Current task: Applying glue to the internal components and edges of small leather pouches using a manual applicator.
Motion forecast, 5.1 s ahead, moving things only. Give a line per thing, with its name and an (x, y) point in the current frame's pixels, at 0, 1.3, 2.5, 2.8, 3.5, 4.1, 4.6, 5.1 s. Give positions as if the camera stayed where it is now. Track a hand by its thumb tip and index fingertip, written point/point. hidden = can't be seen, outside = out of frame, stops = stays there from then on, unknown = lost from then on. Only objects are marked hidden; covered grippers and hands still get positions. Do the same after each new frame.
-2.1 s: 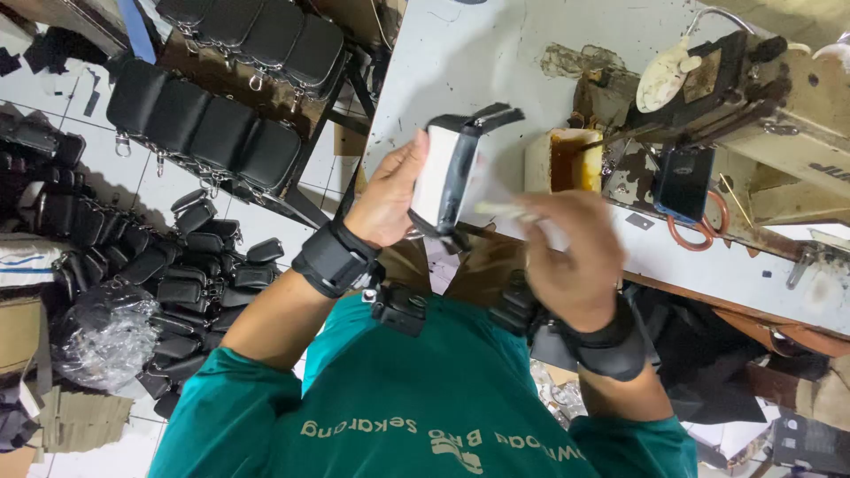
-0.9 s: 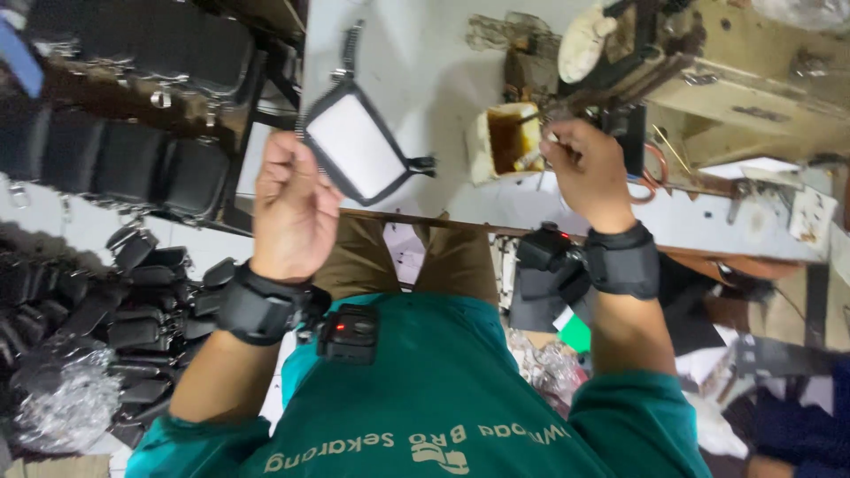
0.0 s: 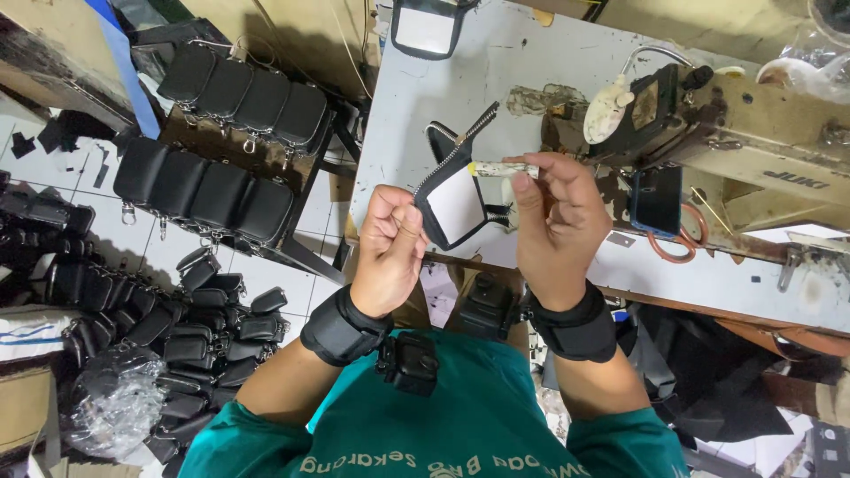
black and white zippered pouch: (454, 199) (450, 213) (453, 221) (452, 223) (418, 207) (430, 211) (441, 223) (444, 222)
white glue applicator stick: (502, 169) (455, 202) (498, 185) (472, 198) (564, 190) (553, 199) (551, 210) (516, 190)
left hand: (410, 205)/(411, 203) (419, 208)/(421, 209) (408, 213)/(410, 211) (408, 211)/(412, 211) (377, 187)/(380, 192) (391, 187)/(398, 193) (416, 189)/(421, 198) (417, 195)/(424, 203)
right hand: (516, 175)/(524, 159) (463, 203)/(470, 188) (504, 189)/(511, 177) (486, 201)/(483, 193) (575, 192)/(580, 186) (554, 196)/(555, 190) (564, 207)/(562, 191) (529, 194)/(542, 174)

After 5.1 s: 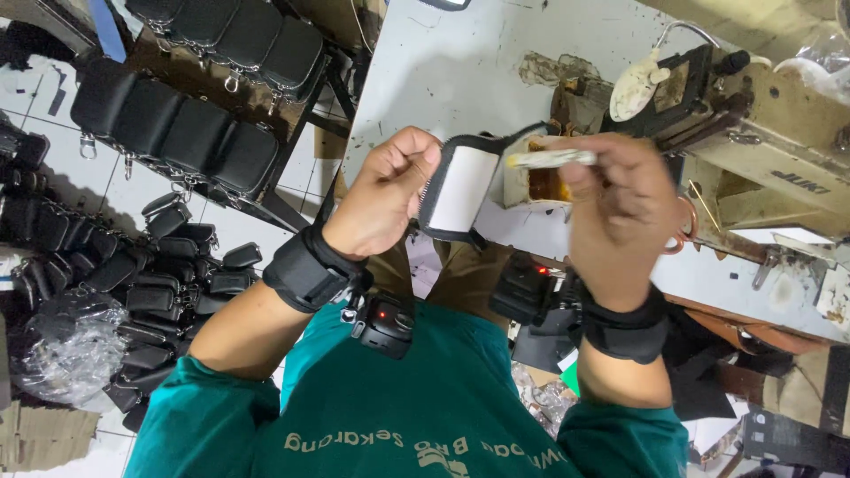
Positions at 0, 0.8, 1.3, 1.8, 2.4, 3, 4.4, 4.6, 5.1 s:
black and white zippered pouch: (460, 187) (450, 171) (471, 184) (473, 192) (475, 196) (478, 182) (468, 174) stops
white glue applicator stick: (550, 159) (570, 202) (558, 163) (508, 156) (498, 159) (475, 197) (505, 212) (506, 199) (499, 194)
left hand: (434, 154)/(439, 163) (421, 132)/(426, 142) (447, 143)/(453, 153) (452, 151)/(459, 163) (454, 150)/(462, 162) (448, 144)/(457, 154) (439, 141)/(444, 146) (441, 144)/(446, 150) (444, 138)/(451, 153)
right hand: (563, 166)/(583, 144) (581, 197)/(585, 185) (579, 165)/(587, 147) (527, 157)/(534, 142) (511, 158)/(518, 145) (484, 196)/(483, 184) (517, 213)/(529, 200) (520, 201)/(529, 185) (521, 191)/(519, 178)

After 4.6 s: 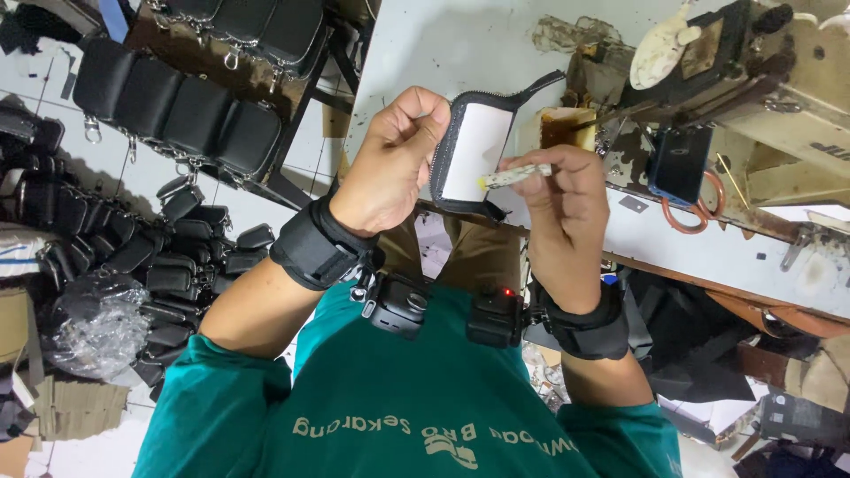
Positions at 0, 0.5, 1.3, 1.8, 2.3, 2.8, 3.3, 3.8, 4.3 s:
black and white zippered pouch: (474, 151) (471, 156) (460, 154) (452, 141) (446, 145) (444, 146) (467, 136) (473, 138) (476, 139)
white glue applicator stick: (513, 175) (506, 170) (521, 172) (492, 159) (482, 159) (475, 157) (465, 157) (444, 165) (442, 175)
left hand: (444, 117)/(449, 123) (447, 110)/(454, 126) (423, 106)/(438, 120) (417, 101)/(424, 115) (406, 108)/(419, 127) (408, 141)/(410, 152) (423, 119)/(432, 131) (427, 119)/(434, 133) (431, 117)/(439, 134)
right hand: (527, 177)/(538, 159) (529, 167)/(527, 153) (546, 159)/(538, 155) (514, 154)/(508, 154) (506, 152)/(500, 151) (499, 154)/(494, 153) (474, 161)/(480, 148) (464, 164)/(458, 163) (460, 179)/(450, 180)

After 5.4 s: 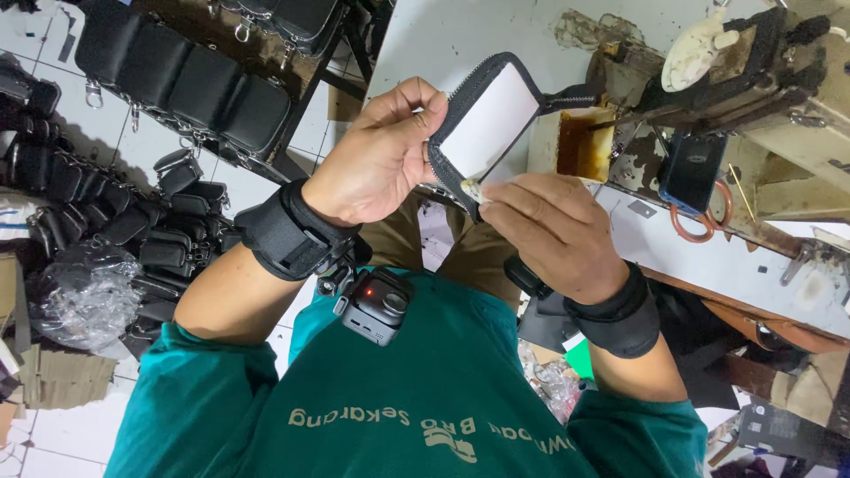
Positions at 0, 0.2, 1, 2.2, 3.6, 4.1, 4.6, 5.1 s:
black and white zippered pouch: (486, 127) (485, 127) (500, 137) (461, 123) (495, 149) (487, 136) (492, 150) (473, 136)
white glue applicator stick: (474, 191) (476, 194) (467, 172) (603, 151) (550, 132) (504, 182) (500, 168) (548, 186)
left hand: (435, 111)/(440, 112) (437, 107)/(442, 114) (453, 112)/(460, 129) (410, 113)/(410, 127) (448, 128)/(449, 143) (430, 119)/(435, 136) (444, 127)/(444, 143) (414, 105)/(420, 121)
right hand: (488, 215)/(486, 209) (489, 214)/(484, 210) (484, 199)/(477, 184) (607, 152)/(608, 141) (576, 137)/(564, 121) (542, 182)/(524, 174) (531, 178)/(513, 175) (573, 185)/(567, 172)

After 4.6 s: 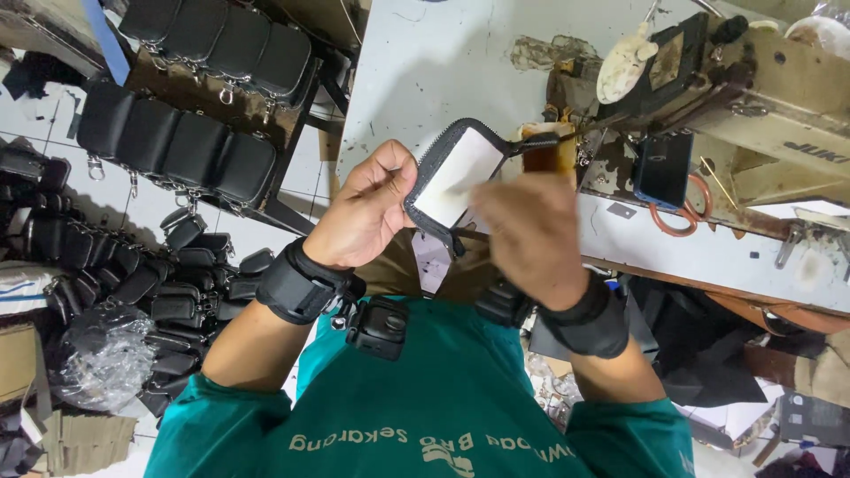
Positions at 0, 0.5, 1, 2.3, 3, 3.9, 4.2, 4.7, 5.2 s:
black and white zippered pouch: (456, 178) (438, 168) (434, 180) (427, 149) (405, 146) (442, 152) (458, 148) (457, 156) (452, 161)
white glue applicator stick: (458, 195) (505, 205) (493, 216) (488, 179) (556, 161) (603, 166) (507, 148) (471, 126) (462, 139)
left hand: (409, 164)/(412, 178) (380, 147)/(388, 161) (371, 144)/(381, 148) (369, 166)/(371, 167) (342, 154)/(346, 162) (384, 168)/(388, 171) (398, 171)/(405, 171) (407, 165)/(419, 169) (406, 169)/(418, 172)
right hand: (489, 200)/(471, 199) (529, 201)/(518, 191) (512, 209)/(508, 201) (508, 172)/(509, 168) (551, 157)/(555, 148) (616, 166)/(629, 149) (522, 152)/(529, 128) (492, 125)/(495, 108) (476, 138)/(481, 119)

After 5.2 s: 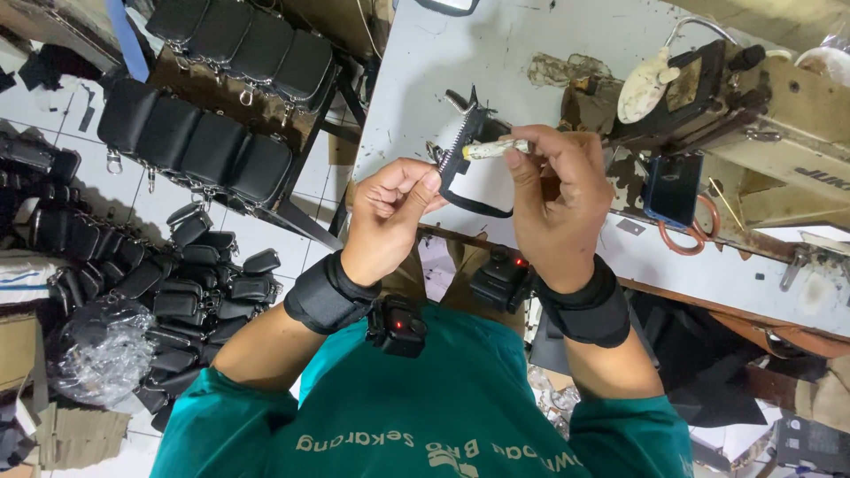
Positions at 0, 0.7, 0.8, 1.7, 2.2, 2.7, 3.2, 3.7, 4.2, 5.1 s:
black and white zippered pouch: (478, 170) (475, 179) (473, 179) (479, 172) (480, 175) (479, 174) (476, 187) (473, 187) (471, 185) (456, 138)
white glue applicator stick: (495, 149) (483, 167) (478, 172) (465, 188) (452, 196) (453, 196) (477, 174) (480, 166) (481, 176) (489, 190)
right hand: (509, 149)/(515, 131) (490, 160)/(492, 143) (487, 170)/(485, 154) (476, 189)/(475, 179) (470, 206)/(457, 197) (477, 205)/(451, 203) (493, 180)/(483, 176) (497, 170)/(488, 162) (497, 181)/(493, 172) (513, 192)/(516, 183)

